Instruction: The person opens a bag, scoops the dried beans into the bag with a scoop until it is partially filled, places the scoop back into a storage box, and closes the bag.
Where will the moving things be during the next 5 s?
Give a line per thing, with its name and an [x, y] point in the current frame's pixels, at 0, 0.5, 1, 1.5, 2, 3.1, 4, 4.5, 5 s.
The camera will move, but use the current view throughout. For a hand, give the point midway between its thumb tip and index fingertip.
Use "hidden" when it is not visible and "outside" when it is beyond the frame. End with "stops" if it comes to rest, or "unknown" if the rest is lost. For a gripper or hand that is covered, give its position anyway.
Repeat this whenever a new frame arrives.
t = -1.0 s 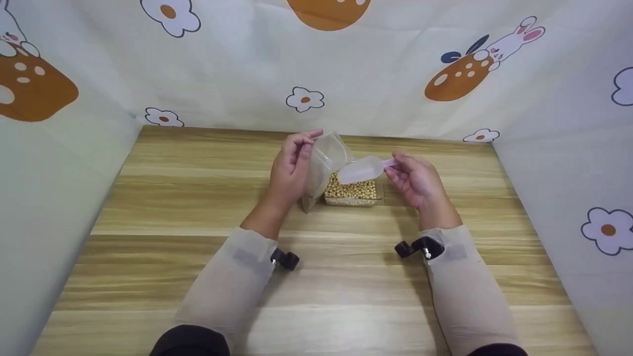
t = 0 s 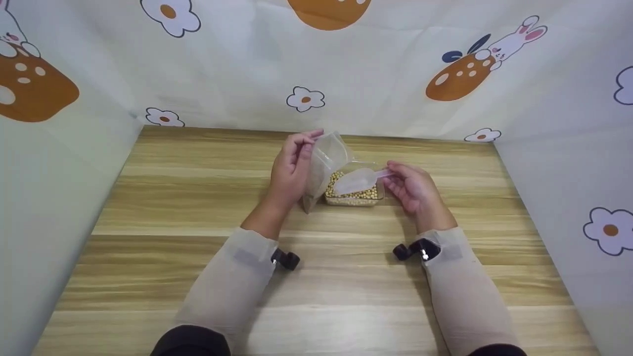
translucent zip bag: [321, 168] [322, 168] [323, 169] [321, 169] [314, 170] [288, 173] [287, 173] [279, 174] [284, 177]
left hand: [308, 146] [308, 147] [307, 146] [307, 146] [298, 146] [271, 135] [271, 132] [254, 142] [252, 155]
right hand: [384, 167] [403, 161] [401, 151] [374, 150] [346, 150] [303, 156] [294, 160] [297, 158] [307, 154]

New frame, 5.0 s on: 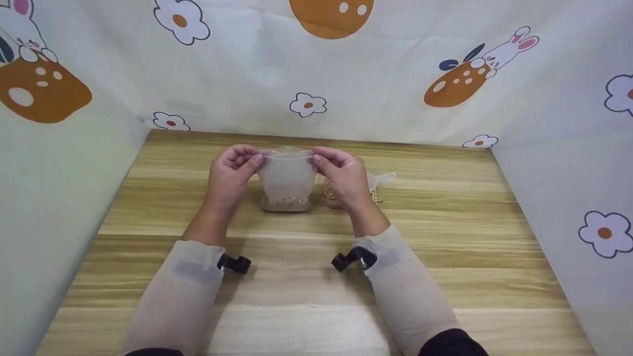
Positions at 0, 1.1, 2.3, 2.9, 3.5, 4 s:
left hand: [256, 157] [256, 158] [267, 160] [272, 158] [278, 159] [273, 156]
right hand: [309, 157] [308, 159] [299, 160] [297, 159] [287, 159] [292, 158]

